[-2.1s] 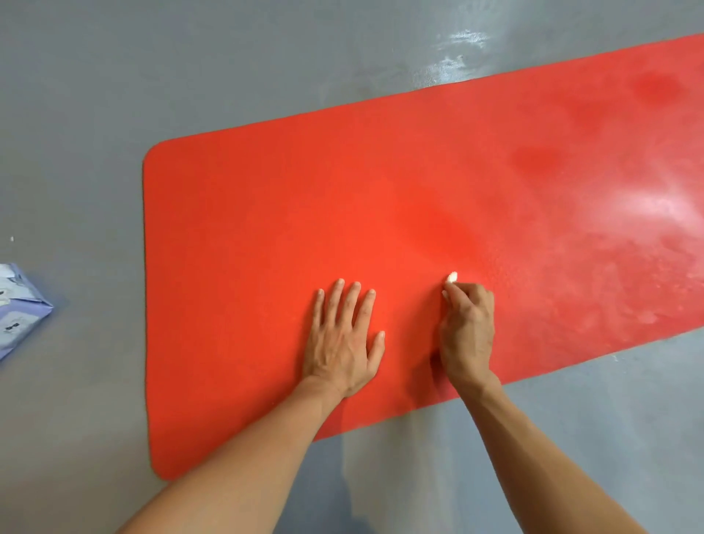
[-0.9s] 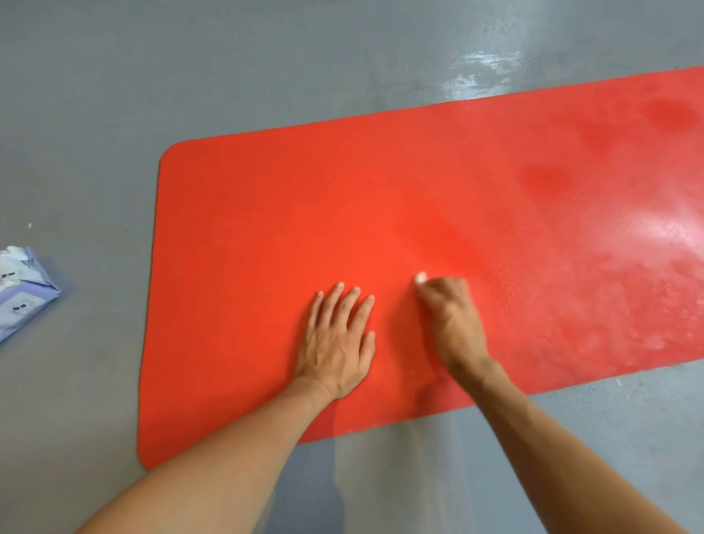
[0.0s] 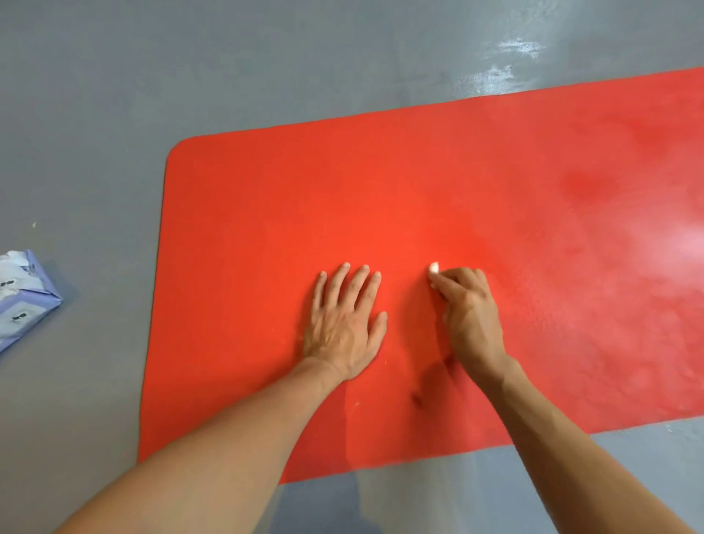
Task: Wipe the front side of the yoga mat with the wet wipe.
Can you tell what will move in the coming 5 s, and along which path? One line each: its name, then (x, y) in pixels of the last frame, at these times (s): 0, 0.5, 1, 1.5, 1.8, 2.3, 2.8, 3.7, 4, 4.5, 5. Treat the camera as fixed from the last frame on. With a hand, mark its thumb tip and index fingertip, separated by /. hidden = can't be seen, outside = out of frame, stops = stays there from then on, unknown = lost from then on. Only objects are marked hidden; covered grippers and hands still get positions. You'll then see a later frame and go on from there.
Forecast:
crumpled white wet wipe: (433, 269) (452, 256) (461, 250) (463, 242) (407, 265) (429, 220) (441, 212) (440, 167) (387, 187) (438, 160) (428, 156)
left hand: (381, 312)/(373, 273) (380, 311)/(370, 273) (378, 310)/(370, 272) (378, 310)/(371, 272) (377, 284)/(369, 263) (370, 261)/(361, 230) (368, 258)/(361, 230) (363, 224)/(356, 196) stops
right hand: (437, 285)/(432, 273) (458, 268)/(450, 267) (466, 264)/(458, 261) (467, 257)/(461, 251) (412, 277)/(407, 269) (434, 234)/(429, 224) (442, 228)/(434, 225) (446, 180)/(443, 180) (389, 199)/(389, 200) (438, 164)/(437, 176) (430, 163)/(424, 175)

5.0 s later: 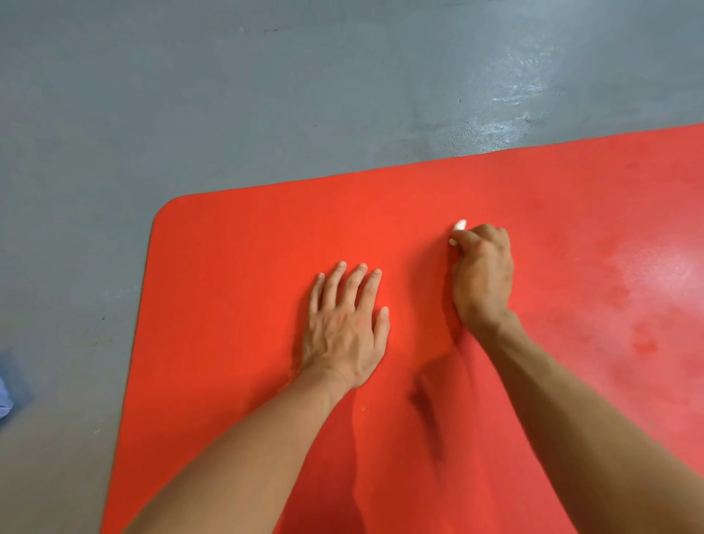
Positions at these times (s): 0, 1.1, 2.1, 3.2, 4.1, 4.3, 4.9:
crumpled white wet wipe: (460, 226) (380, 223) (386, 171) (480, 230) outside outside outside
left hand: (381, 305)/(372, 270) (383, 269)/(368, 234) (385, 270)/(369, 235) (385, 268)/(368, 237) outside/(560, 525) outside outside/(545, 501)
right hand: (464, 235)/(454, 245) (388, 233)/(382, 237) (392, 189)/(388, 195) (484, 251)/(474, 240) outside outside outside

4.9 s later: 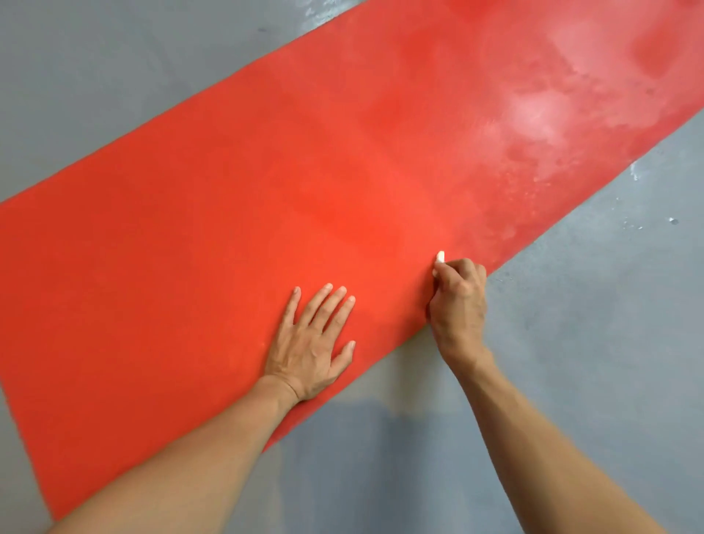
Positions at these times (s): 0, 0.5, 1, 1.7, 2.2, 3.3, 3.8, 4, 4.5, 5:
crumpled white wet wipe: (440, 258) (436, 234) (420, 239) (388, 261) (359, 249) (323, 265) (326, 214) (341, 182) (300, 214) (286, 220)
left hand: (349, 342)/(348, 299) (373, 340)/(351, 286) (373, 346)/(340, 266) (361, 313)/(341, 266) (331, 288)/(316, 263) (312, 271)/(307, 248) (302, 253)/(290, 232) (296, 242)/(280, 225) (294, 243)/(281, 226) (277, 224)/(264, 214)
right hand: (446, 272)/(438, 269) (457, 261)/(441, 250) (440, 259)/(425, 251) (393, 279)/(385, 275) (378, 266)/(359, 258) (335, 269)/(326, 268) (339, 220)/(329, 215) (352, 199)/(340, 191) (309, 230)/(303, 230) (297, 232)/(291, 234)

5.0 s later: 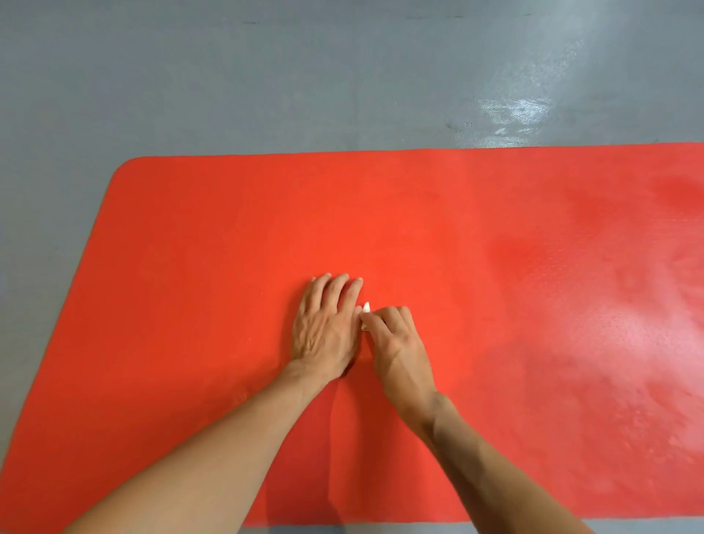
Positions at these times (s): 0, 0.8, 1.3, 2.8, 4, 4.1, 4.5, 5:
crumpled white wet wipe: (366, 308) (392, 296) (379, 311) (422, 246) (375, 252) (432, 221) (447, 206) (448, 180)
left hand: (356, 304)/(351, 284) (350, 306)/(351, 279) (351, 306)/(350, 279) (354, 281)/(346, 254) (350, 276)/(344, 257) (353, 265)/(345, 257) (366, 241)/(360, 217) (365, 241)/(358, 216)
right hand: (370, 327)/(363, 323) (397, 304)/(400, 305) (388, 334)/(375, 309) (418, 262)/(422, 247) (390, 264)/(381, 251) (443, 238)/(435, 226) (454, 226)/(450, 207) (455, 195)/(450, 184)

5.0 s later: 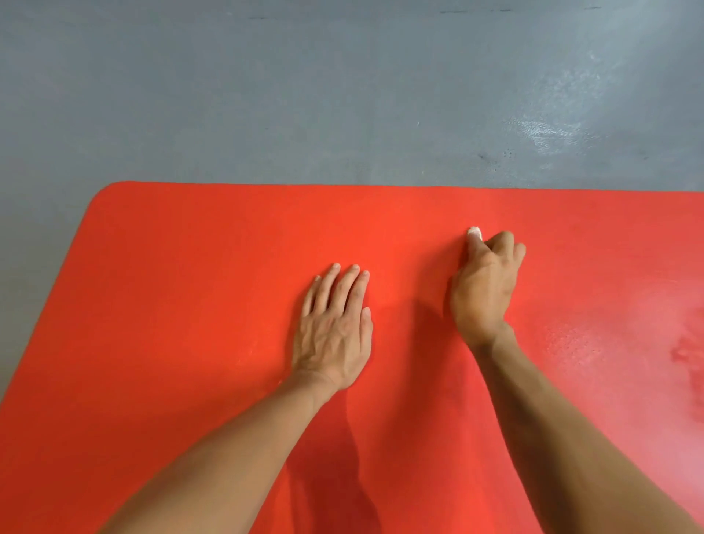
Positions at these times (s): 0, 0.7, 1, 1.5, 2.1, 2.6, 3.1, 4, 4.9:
crumpled white wet wipe: (474, 232) (414, 247) (432, 244) (376, 222) (420, 173) (457, 192) (439, 227) (458, 214) (495, 222)
left hand: (363, 307)/(358, 271) (361, 308)/(353, 271) (383, 276)/(368, 247) (382, 272)/(370, 237) (382, 274)/(372, 241) (382, 272)/(371, 239) (383, 272)/(372, 239) (450, 280)/(442, 252) (449, 279)/(444, 248)
right hand: (481, 253)/(476, 236) (421, 255)/(424, 260) (442, 268)/(438, 242) (385, 234)/(376, 226) (424, 190)/(420, 179) (462, 213)/(458, 192) (450, 251)/(447, 223) (467, 236)/(458, 216) (508, 234)/(496, 222)

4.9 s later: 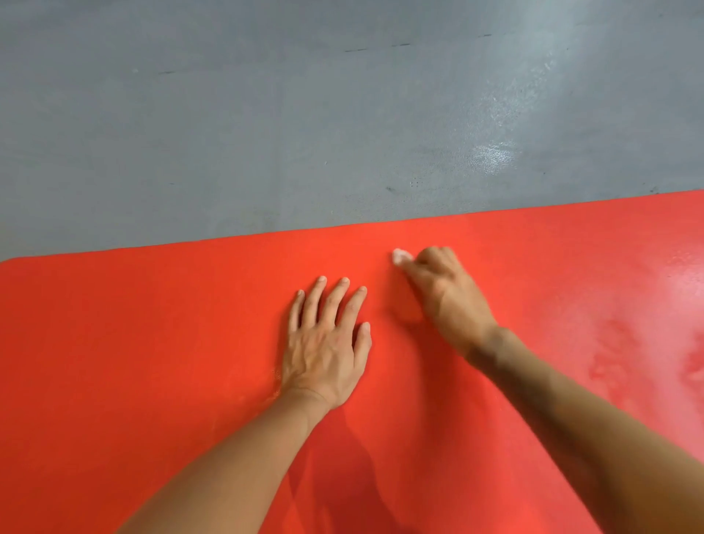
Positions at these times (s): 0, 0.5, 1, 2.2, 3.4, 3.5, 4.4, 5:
crumpled white wet wipe: (400, 257) (459, 239) (447, 256) (482, 287) (438, 373) (471, 362) (432, 447) (401, 479)
left hand: (362, 322)/(357, 288) (361, 322)/(356, 288) (361, 322)/(356, 287) (362, 321)/(357, 289) (370, 400)/(363, 357) (370, 417)/(368, 372) (363, 493)/(359, 437) (357, 510)/(354, 452)
right hand: (413, 268)/(403, 255) (466, 252)/(460, 241) (452, 271)/(448, 252) (491, 303)/(485, 286) (444, 399)/(435, 370) (485, 392)/(476, 359) (435, 475)/(435, 443) (412, 510)/(402, 473)

